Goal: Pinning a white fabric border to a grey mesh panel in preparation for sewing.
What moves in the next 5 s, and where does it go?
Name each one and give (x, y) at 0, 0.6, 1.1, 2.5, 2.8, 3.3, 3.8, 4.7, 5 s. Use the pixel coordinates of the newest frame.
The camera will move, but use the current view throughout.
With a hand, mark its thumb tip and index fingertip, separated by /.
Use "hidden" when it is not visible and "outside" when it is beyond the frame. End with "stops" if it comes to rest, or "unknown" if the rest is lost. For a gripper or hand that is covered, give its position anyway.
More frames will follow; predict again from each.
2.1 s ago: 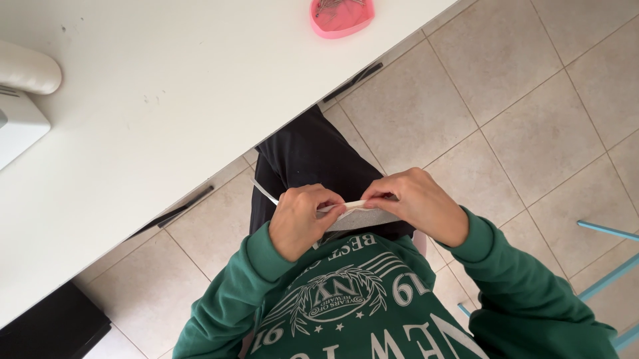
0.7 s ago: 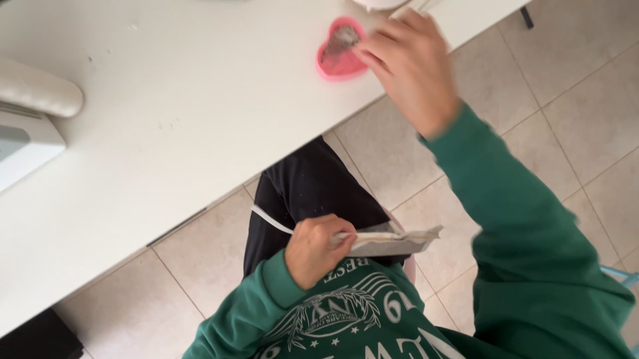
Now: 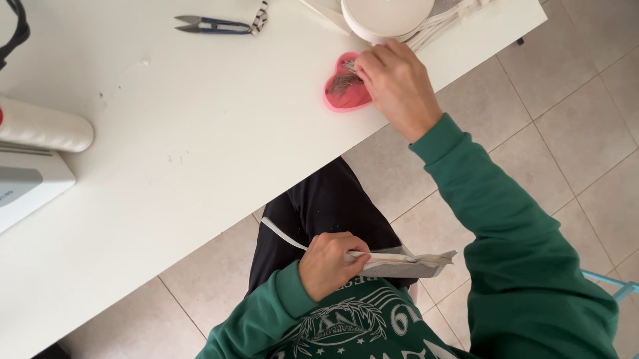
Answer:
grey mesh panel with white fabric border: (394, 265) (392, 264) (391, 263) (386, 252) (375, 251) (381, 252) (375, 249) stops
metal sewing pin: hidden hidden hidden hidden hidden hidden (329, 127) (301, 126) (301, 126)
left hand: (368, 255)/(366, 255) (364, 255)/(363, 256) (362, 254)/(361, 255) (356, 246)/(358, 247) (359, 247)/(361, 247) (358, 243)/(359, 244) (356, 241)/(356, 240) stops
right hand: (363, 62)/(368, 76) (360, 79)/(372, 75) (358, 82)/(364, 78) (372, 304)/(368, 302) (380, 253)/(375, 253) (377, 194)/(378, 200) (338, 130)/(344, 126) (339, 122)/(341, 124) (344, 125)/(343, 126)

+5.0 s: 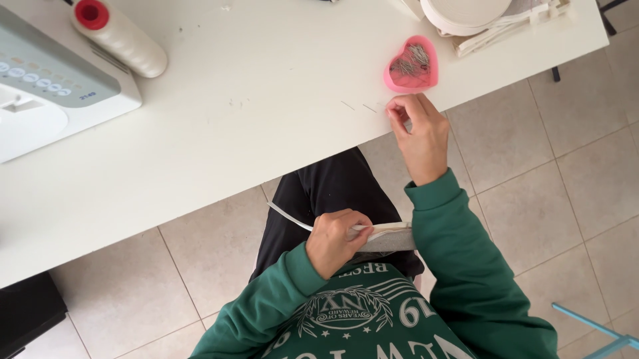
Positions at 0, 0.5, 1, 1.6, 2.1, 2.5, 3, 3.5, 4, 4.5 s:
grey mesh panel with white fabric border: (387, 237) (374, 236) (383, 229) (388, 230) (392, 243) (392, 229) (375, 240) (371, 237) (364, 241) (362, 240)
left hand: (370, 227)/(370, 227) (362, 225)/(362, 225) (366, 227)/(368, 228) (372, 229)/(371, 230) (376, 238)/(376, 238) (371, 233)/(373, 233) (359, 235)/(360, 226) (335, 228)/(341, 222) (334, 224)/(339, 219) (349, 214)/(348, 213)
right hand: (391, 109)/(392, 109) (380, 224)/(374, 218) (381, 237)/(378, 232) (384, 235)/(380, 231) (380, 236)/(380, 239) (372, 235)/(376, 244) (383, 227)/(382, 223) (380, 224)/(374, 217) (353, 228)/(352, 225) (354, 226)/(357, 225)

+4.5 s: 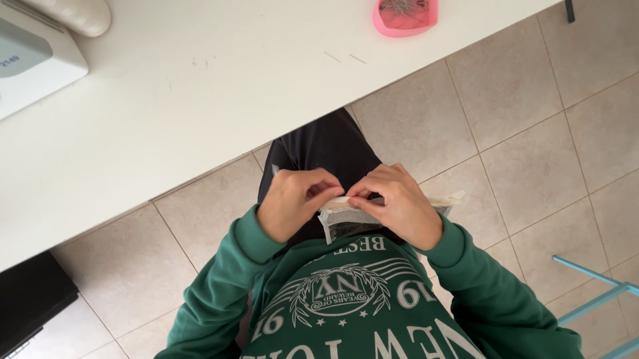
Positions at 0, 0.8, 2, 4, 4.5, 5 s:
grey mesh panel with white fabric border: (357, 216) (356, 218) (350, 221) (382, 210) stops
left hand: (342, 190)/(341, 188) (345, 201)/(343, 199) (333, 210)/(336, 203) (329, 201)/(331, 201) stops

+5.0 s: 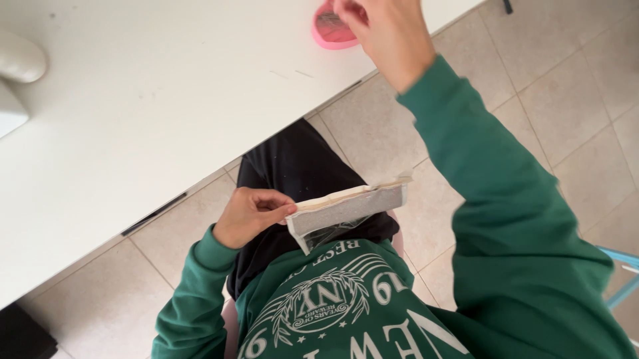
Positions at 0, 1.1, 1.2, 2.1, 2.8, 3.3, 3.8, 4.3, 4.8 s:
grey mesh panel with white fabric border: (347, 210) (348, 213) (348, 213) (320, 224) (363, 193) (333, 219) (321, 214) (324, 211) (317, 219)
left hand: (294, 208)/(297, 210) (296, 211)/(297, 210) (296, 211)/(297, 211) (305, 214)/(305, 212) (308, 214)/(312, 212) (288, 220)/(290, 211) (322, 251)/(314, 257) (314, 214)/(319, 196) (292, 239)/(286, 230)

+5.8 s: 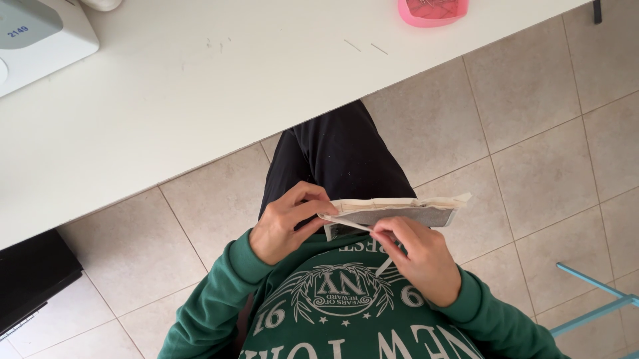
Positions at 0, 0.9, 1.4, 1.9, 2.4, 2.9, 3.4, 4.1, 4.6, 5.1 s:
grey mesh panel with white fabric border: (387, 213) (358, 216) (382, 205) (353, 251) (344, 224) (356, 238) (355, 235) (349, 221) stops
left hand: (329, 218)/(335, 210) (329, 218)/(339, 213) (346, 256)/(357, 238) (375, 249)/(379, 244) (371, 240)/(374, 231) (370, 237)/(372, 230) (370, 235)/(372, 229) (360, 242)/(361, 232) (356, 248)/(361, 234) (353, 240)/(360, 235)
right hand: (374, 237)/(377, 231) (358, 223)/(359, 217) (372, 220)/(368, 224) (376, 229)/(372, 215) (380, 276)/(384, 279) (385, 240)/(386, 233) (380, 233)/(381, 229) (364, 240)/(368, 233) (373, 256)/(376, 246) (369, 276)/(368, 268)

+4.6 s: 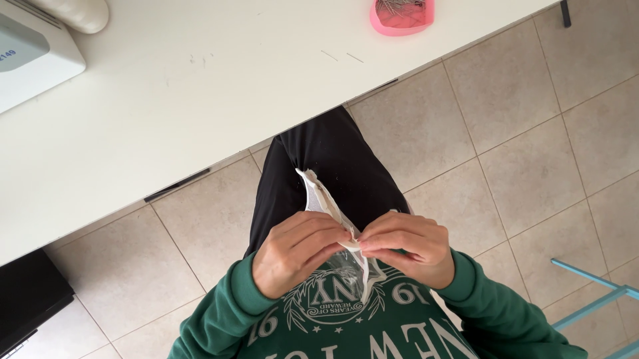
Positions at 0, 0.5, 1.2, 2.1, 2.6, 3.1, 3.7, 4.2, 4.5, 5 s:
grey mesh panel with white fabric border: (334, 224) (337, 224) (339, 212) (379, 204) (364, 228) (365, 227) (365, 228) (362, 224) (363, 216) (363, 214)
left hand: (343, 247)/(347, 234) (340, 240)/(346, 235) (347, 263)/(352, 273) (356, 271)/(357, 269) (334, 254)/(348, 257) (337, 244)/(343, 254) (330, 244)/(336, 246) (334, 254)/(337, 245) (333, 236)/(331, 235) (329, 236)/(332, 229)
right hand: (360, 254)/(362, 244) (358, 274)/(355, 266) (361, 258)/(356, 255) (384, 257)/(374, 241) (375, 239)/(373, 240) (370, 234)/(371, 236) (369, 239)/(367, 242) (363, 236)/(365, 235) (356, 233)/(361, 235) (353, 232)/(359, 234)

